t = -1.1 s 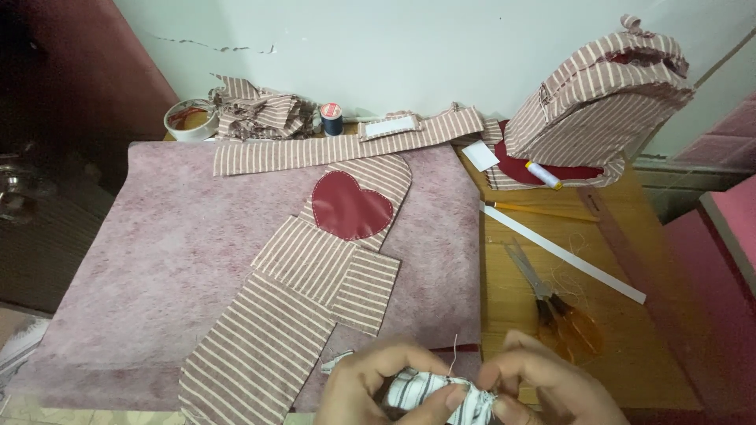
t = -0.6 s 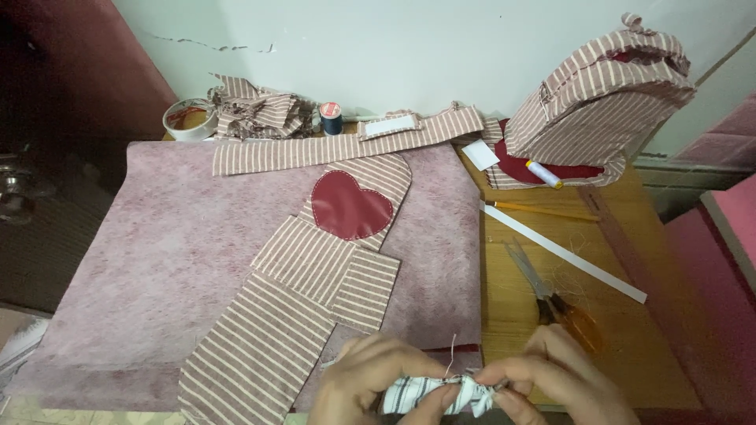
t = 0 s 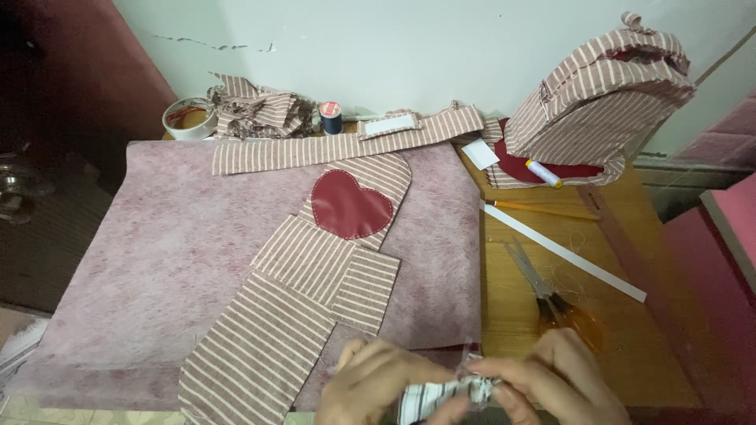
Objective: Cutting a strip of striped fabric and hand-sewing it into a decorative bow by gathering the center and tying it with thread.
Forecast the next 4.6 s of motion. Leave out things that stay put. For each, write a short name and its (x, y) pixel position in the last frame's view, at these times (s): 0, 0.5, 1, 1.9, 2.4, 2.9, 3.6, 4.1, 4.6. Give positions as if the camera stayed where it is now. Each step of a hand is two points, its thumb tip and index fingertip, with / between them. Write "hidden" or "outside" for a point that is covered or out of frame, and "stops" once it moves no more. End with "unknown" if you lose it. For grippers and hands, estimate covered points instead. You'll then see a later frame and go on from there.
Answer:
left hand: (471, 389)/(456, 381) (455, 379)/(441, 376) (458, 386)/(446, 385) (460, 375)/(453, 391) (468, 387)/(454, 386) (448, 385)/(436, 368) (460, 376)/(453, 370) (460, 384)/(448, 383) (471, 392)/(456, 392)
right hand: (497, 385)/(473, 361) (501, 385)/(478, 361) (502, 404)/(479, 394) (495, 388)/(473, 371) (500, 386)/(476, 363) (510, 380)/(485, 357) (513, 380)/(487, 356) (502, 401)/(480, 390) (504, 404)/(484, 396)

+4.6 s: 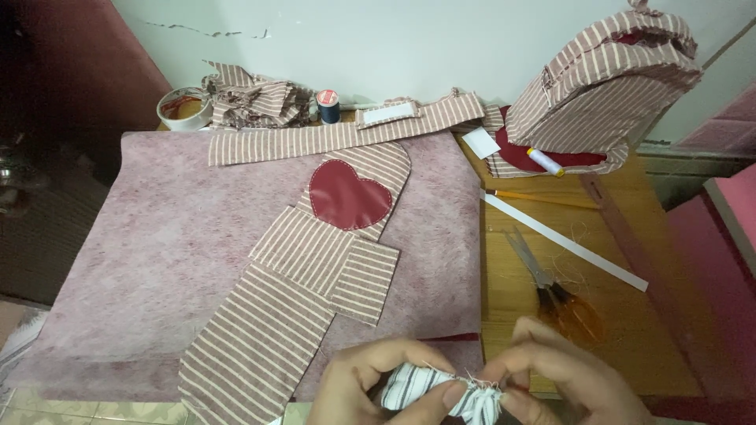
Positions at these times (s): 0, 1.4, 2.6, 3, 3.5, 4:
white fabric strip with dark stripes: (444, 392) (442, 394) (443, 386) (447, 391) (437, 385) (437, 347)
left hand: (470, 385)/(454, 385) (459, 380)/(449, 376) (454, 382)/(445, 375) (465, 391)/(451, 387) (466, 378)/(453, 379) (436, 348)/(430, 346)
right hand: (503, 396)/(484, 388) (506, 394)/(474, 371) (495, 406)/(486, 370) (485, 383)/(478, 353) (466, 386)/(462, 378) outside/(532, 421)

